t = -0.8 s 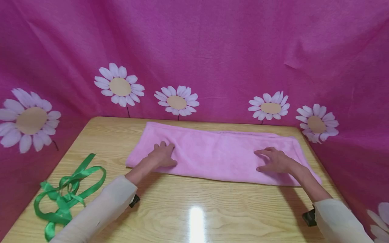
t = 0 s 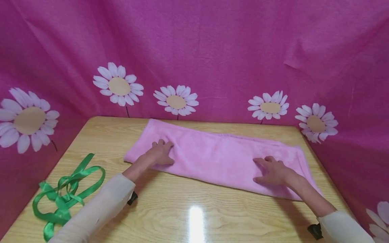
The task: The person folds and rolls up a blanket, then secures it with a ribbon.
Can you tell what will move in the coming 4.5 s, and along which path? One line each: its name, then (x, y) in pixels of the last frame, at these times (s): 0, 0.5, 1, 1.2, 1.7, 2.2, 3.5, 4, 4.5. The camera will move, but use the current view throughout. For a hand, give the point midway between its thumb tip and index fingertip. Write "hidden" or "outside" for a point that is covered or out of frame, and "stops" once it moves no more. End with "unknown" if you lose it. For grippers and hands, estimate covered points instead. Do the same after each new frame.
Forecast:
pink fleece blanket: (219, 159) (218, 166) (219, 174) (219, 176) stops
left hand: (176, 151) (174, 149) (173, 148) (173, 147) (173, 147) (198, 157) (279, 228) unknown
right hand: (253, 168) (249, 181) (244, 195) (243, 201) (251, 199) (267, 194) (295, 187) (296, 190) (296, 193)

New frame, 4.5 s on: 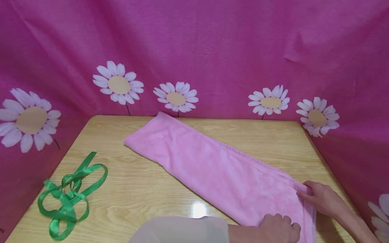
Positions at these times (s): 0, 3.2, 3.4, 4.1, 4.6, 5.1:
pink fleece blanket: (219, 174) (245, 190) (246, 187) (228, 173) (224, 173) (216, 166)
left hand: (292, 235) outside (339, 241) (278, 173) (240, 156) (205, 146)

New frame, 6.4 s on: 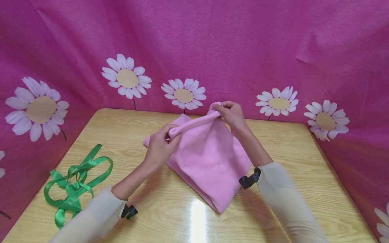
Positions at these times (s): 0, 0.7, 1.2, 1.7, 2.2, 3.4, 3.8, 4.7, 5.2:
pink fleece blanket: (207, 159) (200, 157) (197, 157) (196, 158) (196, 159) (194, 157) (194, 158) (197, 159) (201, 162)
left hand: (183, 132) (170, 128) (162, 128) (159, 131) (158, 133) (153, 136) (154, 146) (169, 155) (174, 157)
right hand: (216, 107) (202, 107) (193, 110) (190, 114) (189, 115) (197, 121) (206, 129) (215, 139) (220, 147)

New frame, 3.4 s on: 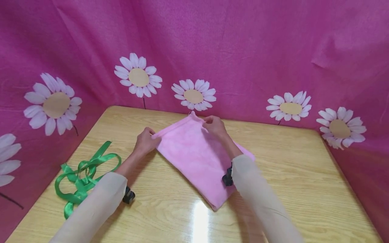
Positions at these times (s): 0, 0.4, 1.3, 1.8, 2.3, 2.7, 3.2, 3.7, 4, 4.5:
pink fleece blanket: (201, 159) (202, 159) (204, 160) (209, 164) (211, 168) (213, 169) (216, 169) (219, 172) stops
left hand: (161, 136) (162, 145) (176, 155) (182, 157) (183, 154) (187, 152) (192, 149) (199, 148) (197, 149) (194, 151)
right hand: (206, 122) (214, 130) (223, 142) (228, 149) (234, 157) (237, 163) (241, 170) (246, 177) (246, 177) (246, 173)

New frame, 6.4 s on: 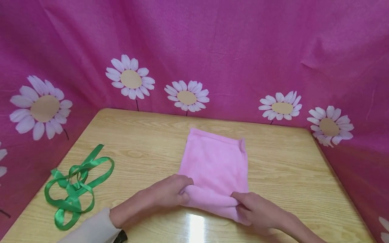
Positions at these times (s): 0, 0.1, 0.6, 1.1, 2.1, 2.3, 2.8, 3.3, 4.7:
left hand: (189, 191) (190, 188) (192, 172) (193, 173) (196, 182) (193, 175) (189, 173) (199, 177) (196, 156)
right hand: (236, 203) (237, 200) (235, 190) (236, 188) (233, 198) (235, 196) (235, 187) (229, 186) (238, 170)

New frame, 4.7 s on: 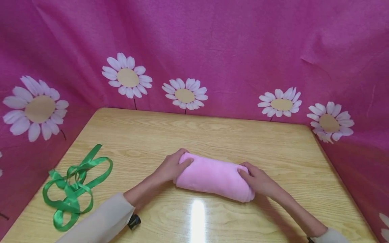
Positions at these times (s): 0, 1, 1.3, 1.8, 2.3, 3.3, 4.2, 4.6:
left hand: (194, 155) (223, 167) (220, 166) (214, 157) (210, 157) (209, 162) (211, 164) (209, 169)
right hand: (237, 169) (237, 169) (239, 166) (242, 184) (228, 173) (223, 161) stops

